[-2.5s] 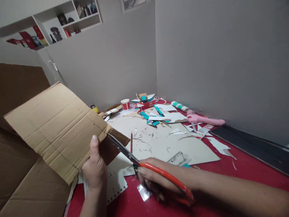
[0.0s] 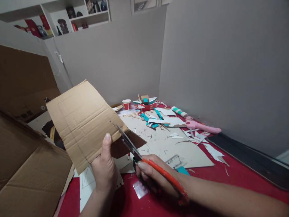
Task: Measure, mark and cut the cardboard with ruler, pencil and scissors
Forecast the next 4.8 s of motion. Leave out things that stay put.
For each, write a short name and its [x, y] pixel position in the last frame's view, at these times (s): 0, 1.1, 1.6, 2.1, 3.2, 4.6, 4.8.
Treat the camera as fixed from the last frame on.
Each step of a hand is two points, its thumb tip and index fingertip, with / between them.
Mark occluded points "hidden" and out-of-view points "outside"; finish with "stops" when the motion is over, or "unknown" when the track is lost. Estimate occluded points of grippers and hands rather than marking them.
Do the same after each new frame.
brown cardboard piece with pencil outline: [86, 125] [88, 126] [88, 126] [93, 112] [91, 124] [95, 124] [96, 124]
scissors with orange and green handles: [141, 159] [139, 158] [140, 158] [141, 147] [141, 150] [143, 151] [143, 152]
left hand: [106, 135]/[105, 133] [110, 135]/[110, 137] [111, 135]/[109, 135] [83, 136]/[85, 125] [98, 137]/[92, 126] [101, 136]/[95, 126] [101, 136]/[95, 126]
right hand: [138, 161]/[145, 178] [138, 159]/[142, 175] [138, 160]/[146, 176] [136, 149]/[142, 163] [136, 153]/[146, 163] [137, 153]/[152, 165] [137, 154]/[151, 168]

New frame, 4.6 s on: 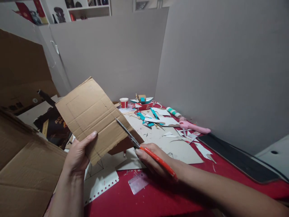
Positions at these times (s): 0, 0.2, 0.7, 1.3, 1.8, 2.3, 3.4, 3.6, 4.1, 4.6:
brown cardboard piece with pencil outline: [93, 119] [93, 120] [93, 120] [95, 119] [91, 125] [96, 127] [98, 128] [98, 128] [97, 127] [101, 131]
left hand: [98, 132]/[92, 122] [98, 132]/[92, 122] [103, 134]/[96, 123] [104, 134]/[98, 123] [94, 129]/[87, 121] [99, 131]/[90, 121] [100, 131]/[92, 122] [99, 131]/[92, 122] [99, 132]/[91, 121] [103, 134]/[96, 123]

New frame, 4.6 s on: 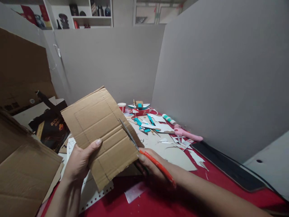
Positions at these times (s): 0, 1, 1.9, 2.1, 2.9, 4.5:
brown cardboard piece with pencil outline: [100, 136] [100, 133] [102, 142] [102, 143] [104, 145] [108, 147]
right hand: [139, 156]/[141, 169] [139, 155]/[146, 170] [139, 158]/[141, 175] [139, 158]/[144, 177] [139, 156]/[142, 173] [144, 152]/[144, 168]

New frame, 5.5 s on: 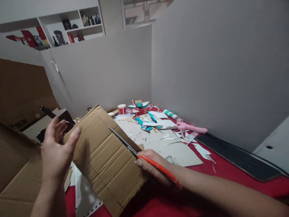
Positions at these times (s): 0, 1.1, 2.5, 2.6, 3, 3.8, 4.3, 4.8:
brown cardboard piece with pencil outline: [107, 158] [115, 159] [112, 161] [112, 162] [112, 162] [112, 164] [116, 164] [117, 164]
left hand: [82, 127]/[64, 116] [106, 134]/[101, 131] [107, 133]/[97, 141] [107, 133]/[96, 141] [108, 135]/[97, 142] [109, 136]/[97, 143] [111, 137]/[102, 144] [109, 136]/[102, 146]
right hand: [136, 162]/[147, 171] [134, 155]/[143, 170] [132, 159]/[139, 177] [132, 160]/[139, 178] [131, 158]/[133, 179] [131, 159]/[138, 177] [131, 158]/[136, 179] [131, 156]/[135, 175]

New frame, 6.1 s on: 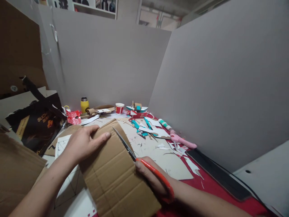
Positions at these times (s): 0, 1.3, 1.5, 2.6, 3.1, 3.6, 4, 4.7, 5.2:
brown cardboard piece with pencil outline: [116, 170] [102, 143] [93, 149] [118, 141] [131, 137] [107, 116] [82, 92] [122, 121] [109, 123]
scissors with orange and green handles: [137, 160] [149, 148] [147, 152] [159, 140] [161, 140] [163, 140] [151, 160] [170, 132] [170, 137]
left hand: [108, 132]/[100, 137] [99, 133]/[97, 122] [91, 135]/[90, 127] unknown
right hand: [137, 160]/[131, 179] [159, 153]/[140, 163] [158, 159]/[139, 166] [163, 137]/[138, 146] unknown

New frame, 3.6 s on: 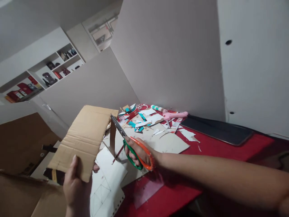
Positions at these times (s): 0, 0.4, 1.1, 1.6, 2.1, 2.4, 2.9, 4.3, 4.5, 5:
brown cardboard piece with pencil outline: [88, 146] [68, 143] [95, 145] [87, 151] [71, 153] [68, 154] [69, 157] [77, 154] stops
scissors with orange and green handles: [128, 140] [123, 159] [135, 130] [135, 134] [125, 163] [124, 160] stops
right hand: [124, 136]/[127, 152] [121, 163]/[123, 169] [124, 141]/[127, 140] [124, 144]/[127, 142] [120, 178]/[126, 174] [118, 165]/[129, 177] [120, 161]/[126, 176] [119, 158]/[127, 172] stops

